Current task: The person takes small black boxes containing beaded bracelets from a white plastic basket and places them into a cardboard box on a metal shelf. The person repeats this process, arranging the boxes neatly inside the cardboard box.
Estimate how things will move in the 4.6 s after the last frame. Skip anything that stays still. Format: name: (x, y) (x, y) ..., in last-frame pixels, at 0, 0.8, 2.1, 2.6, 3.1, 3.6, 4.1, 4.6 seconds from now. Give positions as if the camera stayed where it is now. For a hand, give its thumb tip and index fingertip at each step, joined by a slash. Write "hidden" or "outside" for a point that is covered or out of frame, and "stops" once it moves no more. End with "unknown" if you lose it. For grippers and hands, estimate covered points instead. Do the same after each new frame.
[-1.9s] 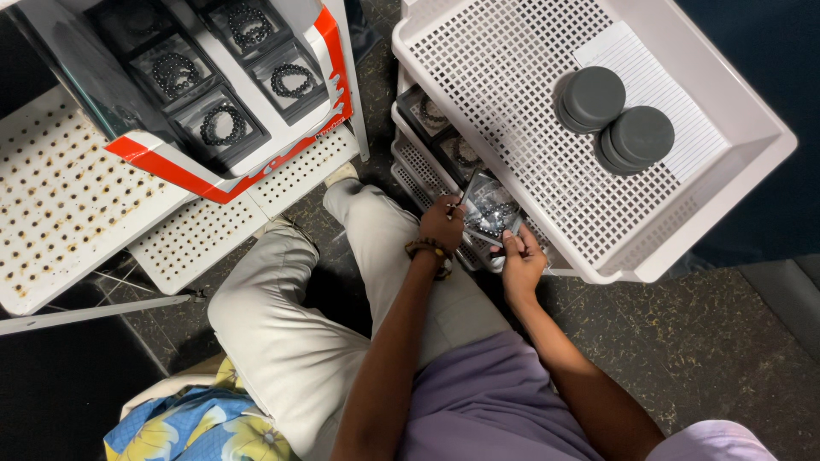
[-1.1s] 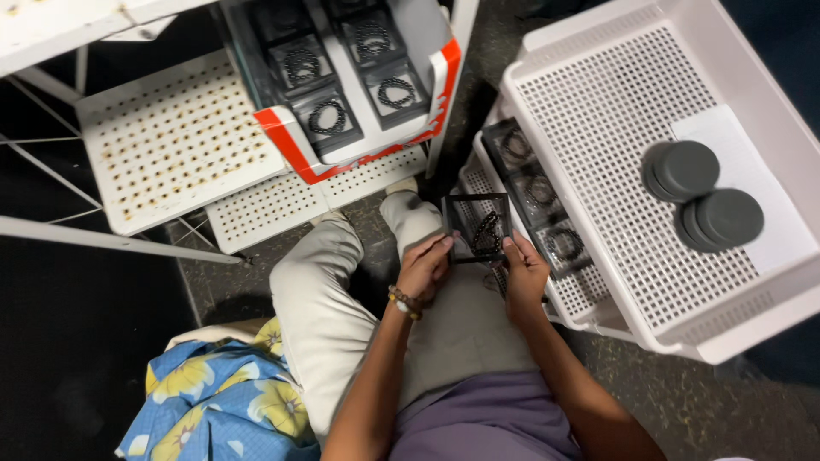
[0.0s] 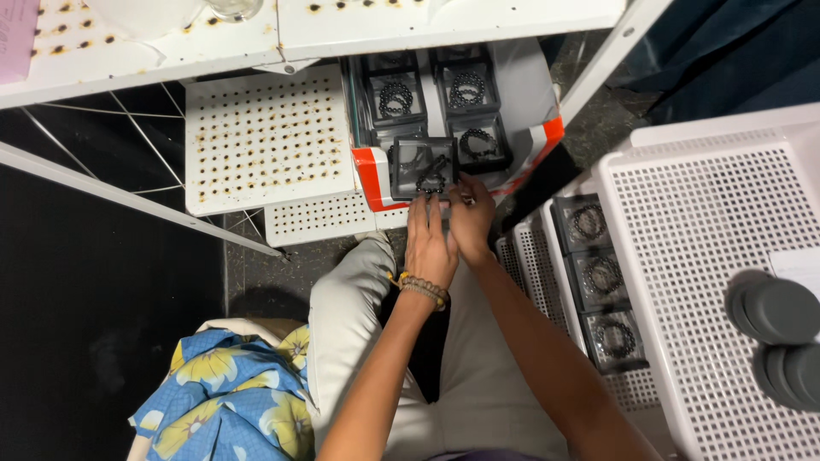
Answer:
black display box with looped bead bracelet: (424, 168) (404, 149) stops
left hand: (453, 236)/(437, 199) (438, 207)/(418, 164) (428, 335)/(427, 322) (426, 335)/(428, 326) (426, 320)/(431, 320) (425, 319)/(432, 323) (431, 310)/(428, 320) (427, 312)/(431, 319)
right hand: (453, 189)/(462, 174) (430, 153)/(433, 140) (420, 323)/(406, 312) (424, 324)/(404, 312) (423, 320)/(401, 306) (423, 317)/(401, 305) (418, 311)/(403, 293) (418, 310)/(405, 291)

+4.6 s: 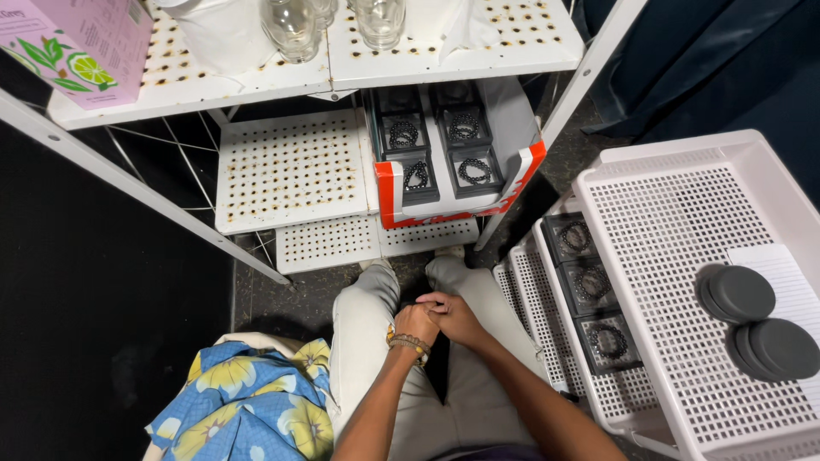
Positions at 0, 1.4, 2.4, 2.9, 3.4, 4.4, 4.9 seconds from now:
black display box with round bead bracelet: (607, 341) (603, 325) (588, 320) (578, 314) (561, 299) (471, 276) (472, 276)
left hand: (435, 316)/(438, 325) (561, 305)/(562, 298) (578, 303)/(571, 299) (560, 294)/(558, 292) (534, 299)/(538, 279) (454, 298)/(444, 277) (455, 297)/(443, 279)
right hand: (426, 315)/(414, 299) (586, 332)/(600, 319) (594, 361)/(613, 353) (588, 355)/(609, 344) (574, 341)/(594, 327) (502, 309)/(507, 291) (502, 307)/(506, 293)

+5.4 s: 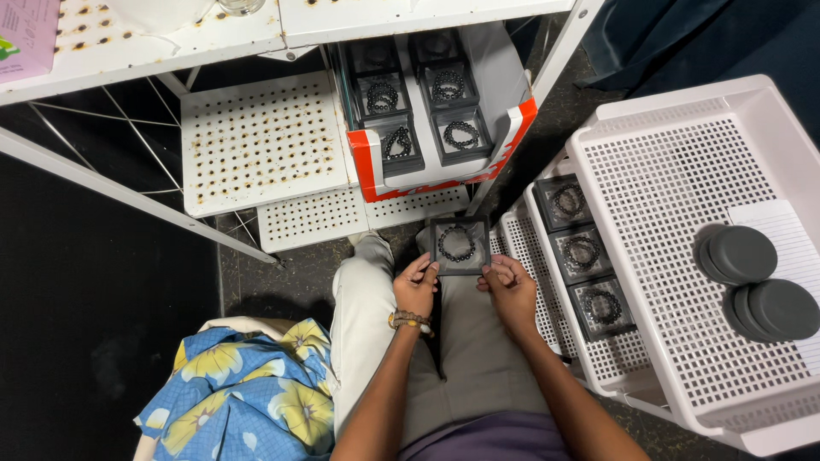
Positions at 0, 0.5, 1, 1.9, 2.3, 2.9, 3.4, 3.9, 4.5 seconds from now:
black display box with round bead bracelet: (459, 245) (453, 223) (447, 127) (458, 120) stops
left hand: (438, 267)/(431, 256) (432, 255)/(424, 242) (431, 147)/(422, 143) (450, 138)/(444, 133) (443, 158)/(433, 123) (422, 273)/(408, 306) (429, 274)/(426, 305) stops
right hand: (487, 276)/(493, 265) (479, 260)/(491, 244) (452, 146)/(491, 125) (452, 143)/(497, 124) (456, 163)/(477, 133) (411, 319)/(415, 320) stops

